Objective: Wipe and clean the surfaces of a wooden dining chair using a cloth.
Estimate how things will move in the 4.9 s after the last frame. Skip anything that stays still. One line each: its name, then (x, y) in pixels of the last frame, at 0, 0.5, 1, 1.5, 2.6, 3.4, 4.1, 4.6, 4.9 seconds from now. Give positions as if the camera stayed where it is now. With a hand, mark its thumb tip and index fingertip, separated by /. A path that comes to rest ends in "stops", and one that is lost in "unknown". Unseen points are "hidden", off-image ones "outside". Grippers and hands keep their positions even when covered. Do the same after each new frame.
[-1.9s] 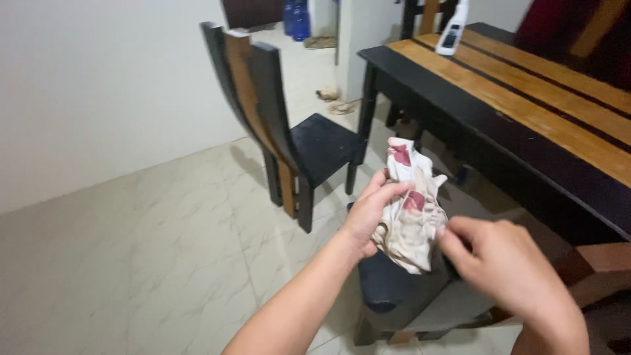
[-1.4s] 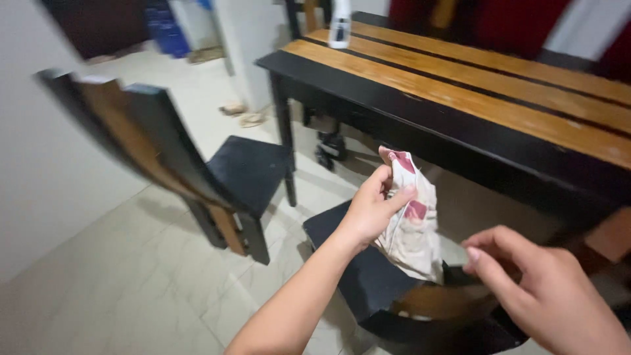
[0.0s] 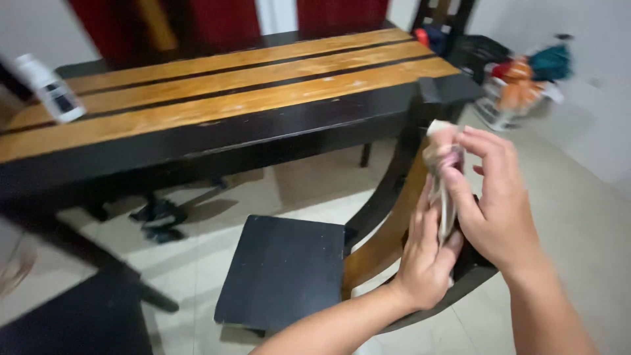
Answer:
white floral cloth: (443, 173) (456, 191) (476, 194) (471, 193) (436, 225) (469, 202) (428, 125) (424, 149) (444, 101)
left hand: (456, 232)/(441, 184) (468, 266)/(467, 209) (478, 267)/(484, 221) (479, 240)/(484, 201) (434, 245)/(461, 239) (462, 231)/(492, 223) (454, 157)/(453, 127) (436, 177)/(442, 154) (450, 139)/(459, 108)
right hand: (451, 173)/(458, 142) (480, 186)/(482, 188) (501, 193)/(501, 198) (504, 170)/(512, 188) (513, 168)/(509, 186) (529, 193)/(522, 179) (520, 174)/(517, 169) (480, 140)/(479, 114) (478, 142)/(472, 118)

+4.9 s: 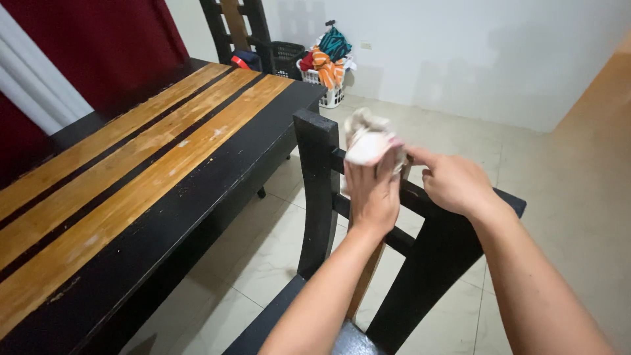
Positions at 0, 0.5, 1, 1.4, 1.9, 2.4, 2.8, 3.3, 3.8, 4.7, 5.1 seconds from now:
white floral cloth: (371, 143) (378, 182) (346, 226) (407, 144) (367, 216) (370, 191) (374, 198) (358, 238) (338, 260) (334, 286) (329, 288)
left hand: (396, 176)/(392, 146) (401, 204)/(408, 179) (368, 237)/(357, 220) (422, 193)/(427, 165) (394, 234)/(383, 213) (354, 207)/(365, 191) (354, 198)/(346, 177) (362, 225)/(342, 196) (344, 263)/(343, 252) (324, 334)/(323, 328) outside/(316, 326)
right hand: (428, 172)/(404, 149) (436, 178)/(403, 155) (438, 178)/(406, 154) (438, 176)/(421, 173) (437, 176)/(405, 154) (384, 239)/(373, 220) (370, 229)/(369, 207) (380, 275)/(375, 266) (362, 292)/(352, 270) (348, 310)/(338, 295) (355, 313)/(336, 293)

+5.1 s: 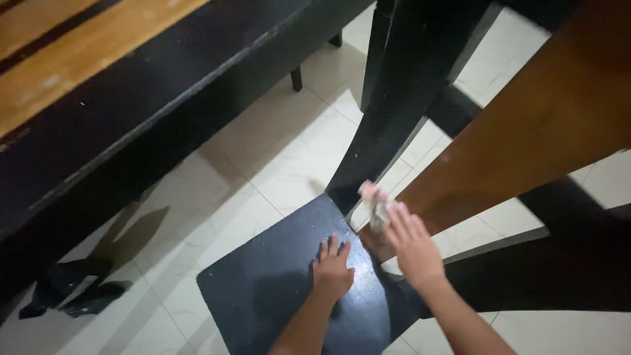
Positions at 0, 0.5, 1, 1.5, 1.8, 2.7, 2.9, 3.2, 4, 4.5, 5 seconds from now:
white floral cloth: (377, 206) (463, 150) (359, 234) (373, 243) (423, 177) (452, 40) outside (403, 96) (391, 114) (373, 133) (363, 98)
left hand: (355, 271)/(349, 240) (334, 293)/(323, 256) (346, 293)/(322, 258) (347, 291)/(325, 260) (368, 237)/(354, 209) (427, 184)/(401, 132) (496, 206)/(475, 159) (496, 204)/(466, 167) (455, 221)/(447, 182) (452, 245)/(438, 206) (402, 232)/(387, 188)
right hand: (404, 241)/(383, 214) (457, 202)/(456, 171) (379, 261)/(368, 235) (393, 269)/(380, 242) (449, 221)/(436, 188) (473, 99)/(463, 56) (477, 18)/outside (424, 134)/(413, 101) (412, 135)/(402, 108) (401, 154)/(394, 126) (385, 135)/(375, 112)

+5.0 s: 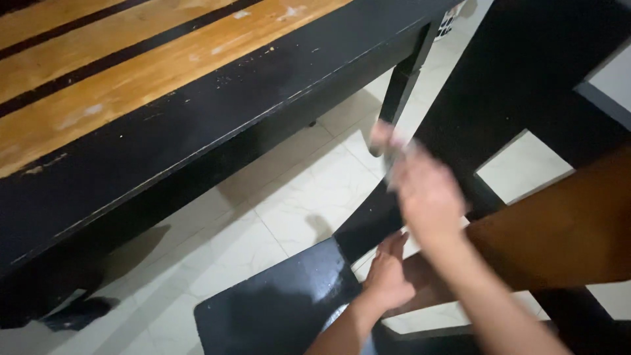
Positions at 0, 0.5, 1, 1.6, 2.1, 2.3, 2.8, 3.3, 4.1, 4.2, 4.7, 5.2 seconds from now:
white floral cloth: (394, 152) (407, 143) (351, 222) (345, 216) (366, 193) (341, 213) (362, 217) (461, 138) outside outside outside outside
left hand: (418, 281)/(405, 235) (386, 302)/(363, 255) (323, 317)/(321, 279) (324, 316)/(322, 275) (327, 322)/(320, 276) (323, 320)/(322, 275) (323, 329)/(316, 277) (321, 339)/(309, 302) outside outside outside outside
right hand: (412, 187)/(405, 165) (421, 190)/(412, 159) (363, 241)/(358, 221) (358, 233)/(355, 216) (368, 227)/(367, 198) (347, 233)/(346, 216) (376, 247)/(366, 221) (484, 190)/(470, 155) outside outside outside outside

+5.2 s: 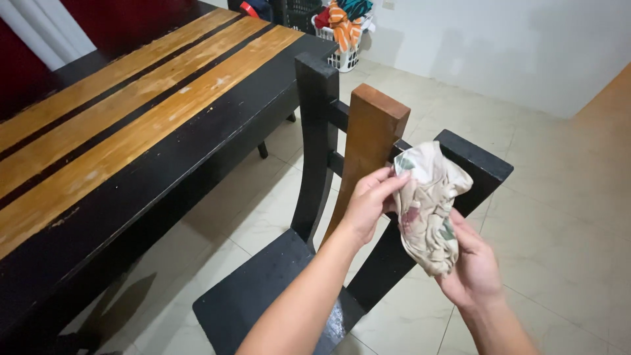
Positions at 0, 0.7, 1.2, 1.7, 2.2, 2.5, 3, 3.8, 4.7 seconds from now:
white floral cloth: (429, 204) (421, 208) (437, 164) (397, 233) (380, 253) (370, 261) (377, 253) (349, 261) (297, 279)
left hand: (399, 171)/(409, 174) (405, 176)/(404, 169) (421, 164)/(406, 145) (391, 231)/(385, 210) (374, 261)/(372, 244) (370, 281)/(367, 252) (398, 278)/(383, 242) (364, 284)/(353, 264) (265, 312)/(260, 288)
right hand: (448, 217)/(425, 193) (448, 225)/(458, 222) (453, 204)/(449, 185) (411, 260)/(403, 238) (397, 277)/(386, 256) (388, 287)/(379, 266) (393, 273)/(386, 260) (371, 279)/(361, 264) (301, 290)/(300, 269)

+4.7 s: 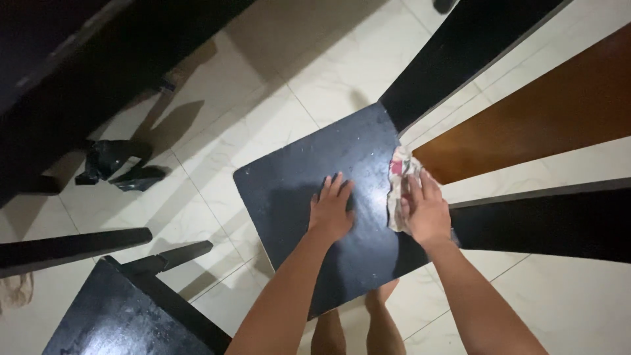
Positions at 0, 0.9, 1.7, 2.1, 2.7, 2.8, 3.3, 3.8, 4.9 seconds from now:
white floral cloth: (402, 187) (394, 159) (374, 168) (390, 134) (384, 132) (384, 119) (388, 151) (375, 129) (379, 110)
left hand: (351, 214)/(349, 182) (351, 231)/(337, 166) (349, 228)/(337, 164) stops
right hand: (405, 203)/(411, 176) (374, 170)/(377, 147) (364, 184)/(364, 165) (375, 146)/(375, 121) (372, 147)/(368, 120) (371, 131)/(372, 105) (374, 166)/(378, 134) (366, 151)/(360, 119) (368, 135)/(367, 102)

